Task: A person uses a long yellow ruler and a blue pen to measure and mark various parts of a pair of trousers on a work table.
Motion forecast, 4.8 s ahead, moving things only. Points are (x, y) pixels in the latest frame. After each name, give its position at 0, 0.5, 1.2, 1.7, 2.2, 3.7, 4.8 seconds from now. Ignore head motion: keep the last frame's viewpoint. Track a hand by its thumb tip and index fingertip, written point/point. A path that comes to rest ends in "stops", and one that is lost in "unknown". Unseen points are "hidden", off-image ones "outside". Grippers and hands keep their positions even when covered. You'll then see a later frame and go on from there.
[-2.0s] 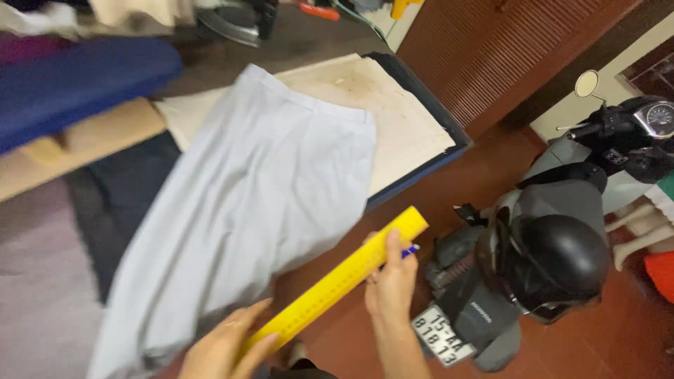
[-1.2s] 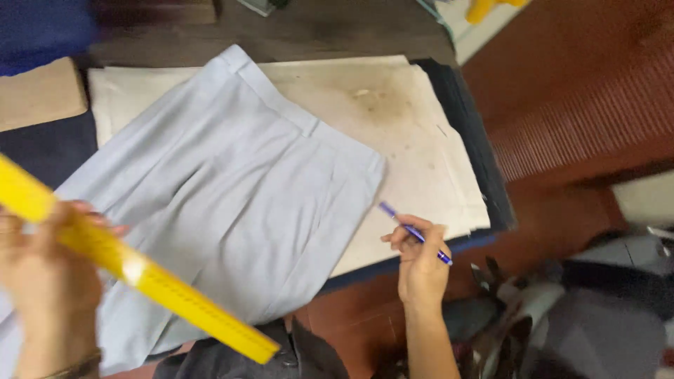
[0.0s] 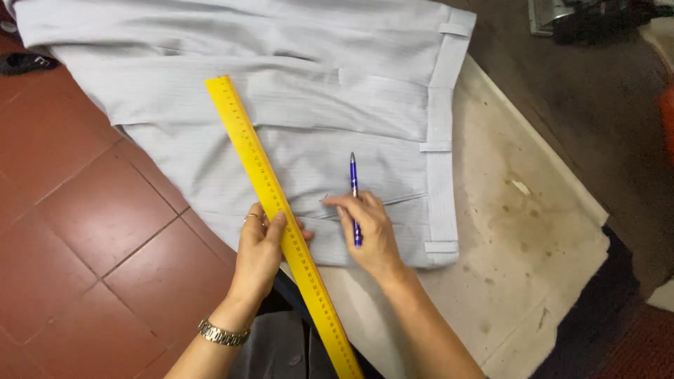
long yellow ruler: (286, 227) (286, 220) (287, 221) (287, 222) (287, 221) (309, 216) (309, 217)
blue pen: (355, 200) (362, 212) (359, 219) (360, 228) (362, 231) (366, 236) (356, 244)
left hand: (281, 215)/(281, 205) (291, 211)/(288, 200) (297, 230)/(290, 205) (297, 236)/(290, 206) (294, 229)/(291, 210) (313, 217)/(310, 198) (312, 217)/(309, 201)
right hand: (339, 212)/(323, 206) (333, 231)/(335, 222) (333, 238)/(330, 232) (332, 239)/(332, 241) (333, 241)/(331, 238) (354, 243)/(341, 226) (337, 239)/(333, 232)

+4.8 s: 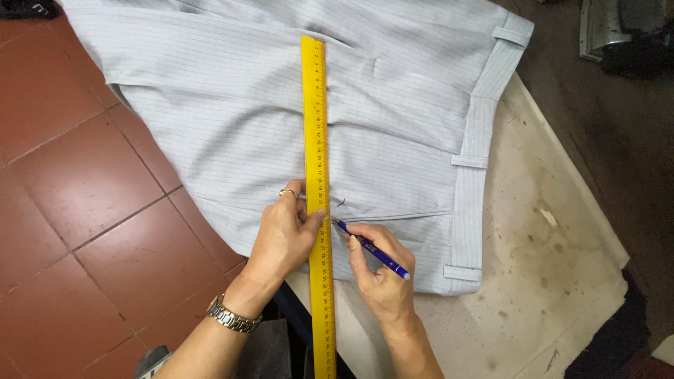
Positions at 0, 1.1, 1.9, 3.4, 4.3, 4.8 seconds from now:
long yellow ruler: (318, 211) (320, 209) (318, 207) (110, 173) (230, 212) (218, 217)
blue pen: (372, 248) (371, 246) (371, 247) outside (486, 287) (484, 286)
left hand: (322, 210)/(319, 193) (324, 211)/(320, 193) (323, 210)/(321, 192) (93, 188)/(114, 178) (269, 207)/(272, 198) (280, 210)/(266, 203)
right hand: (350, 240)/(347, 230) (350, 237)/(346, 228) (351, 238)/(345, 230) outside (452, 267)/(462, 260) (453, 269)/(459, 264)

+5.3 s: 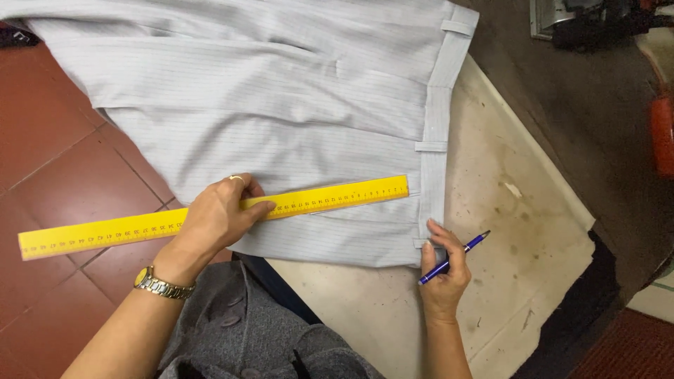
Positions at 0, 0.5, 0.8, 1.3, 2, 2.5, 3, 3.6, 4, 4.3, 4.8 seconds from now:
long yellow ruler: (219, 216) (216, 216) (216, 216) (216, 217) (217, 218) (244, 200) (242, 197) (241, 198) (239, 198) (269, 140) (256, 138)
blue pen: (454, 258) (454, 255) (454, 255) (501, 254) (488, 244) (398, 233) (349, 225) (345, 227) (344, 229) (355, 229) (311, 266)
left hand: (268, 206)/(254, 202) (268, 204)/(254, 201) (266, 205)/(254, 203) (269, 207)/(258, 201) (268, 207)/(260, 202) (283, 196)/(261, 183) (281, 198)/(260, 178) (278, 197)/(258, 178) (278, 196)/(258, 179) (263, 145)/(256, 152) (245, 106)/(243, 110)
right hand: (426, 244)/(431, 239) (427, 241)/(431, 236) (428, 242)/(432, 236) (517, 263)/(492, 229) (501, 234)/(478, 214) (378, 227)/(372, 219) (323, 226)/(321, 222) (325, 227)/(319, 231) (325, 228)/(318, 232) (328, 228)/(323, 223) (274, 276)/(286, 234)

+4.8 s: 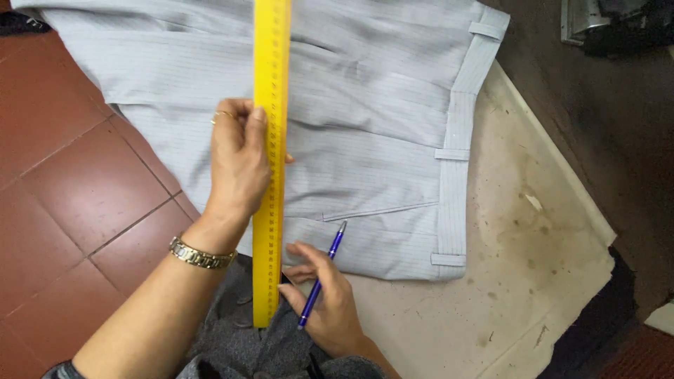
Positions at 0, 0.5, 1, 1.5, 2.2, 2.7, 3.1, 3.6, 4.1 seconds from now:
long yellow ruler: (270, 142) (233, 219) (227, 223) stops
blue pen: (321, 276) (488, 252) (491, 253) (490, 248) (487, 243) (481, 237) (469, 230) stops
left hand: (259, 108)/(257, 111) (277, 212)/(260, 212) (272, 211)/(260, 211) (277, 214)/(264, 206) stops
right hand: (282, 285)/(296, 242) (510, 260)/(470, 221) (481, 233)/(480, 217) (473, 229)/(473, 223) (474, 225)/(470, 222) (461, 222)/(467, 218) (455, 217)/(453, 211) (450, 218)/(447, 212) (454, 220)/(449, 215)

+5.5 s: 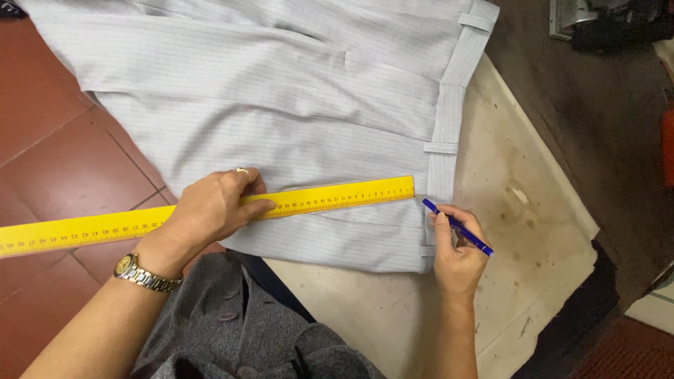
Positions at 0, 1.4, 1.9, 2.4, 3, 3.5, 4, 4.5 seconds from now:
long yellow ruler: (209, 216) (219, 215) (223, 213) (224, 215) (225, 217) (213, 210) (133, 205) (134, 211)
blue pen: (456, 225) (461, 225) (459, 221) (464, 224) (464, 226) (505, 242) (496, 258) (496, 256)
left hand: (270, 208)/(257, 200) (269, 209)/(256, 202) (270, 206)/(252, 206) (271, 207)/(252, 206) (272, 209)/(253, 209) (257, 203)/(245, 202) (140, 195)/(136, 202) (144, 202)/(141, 209)
right hand: (441, 213)/(438, 209) (450, 214)/(443, 209) (449, 214)/(442, 206) (452, 217)/(443, 211) (453, 220)/(443, 214) (494, 231)/(486, 223) (488, 250)/(485, 237) (487, 246)/(484, 235)

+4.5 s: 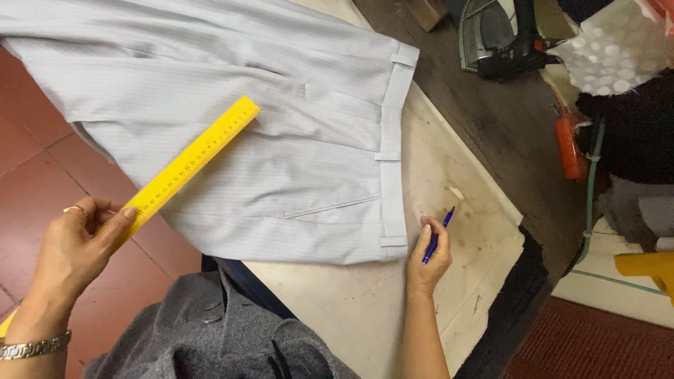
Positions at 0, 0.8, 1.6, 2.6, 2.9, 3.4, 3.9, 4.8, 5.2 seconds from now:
long yellow ruler: (120, 222) (143, 219) (179, 235) (190, 229) (189, 226) (190, 228) (191, 229) (197, 230) (198, 229)
blue pen: (438, 236) (439, 235) (438, 237) (437, 236) (437, 235) (437, 235) (439, 235) (403, 215) (402, 216)
left hand: (131, 212)/(126, 221) (155, 211)/(150, 217) (233, 221)/(224, 219) (245, 216)/(231, 214) (243, 217)/(231, 215) stops
right hand: (430, 228)/(427, 220) (430, 229)/(428, 221) (429, 230)/(427, 222) (428, 229)/(428, 221) (428, 228)/(429, 221) (428, 228)/(428, 221) (430, 228)/(430, 220) (392, 207)/(385, 202) (390, 209)/(383, 203)

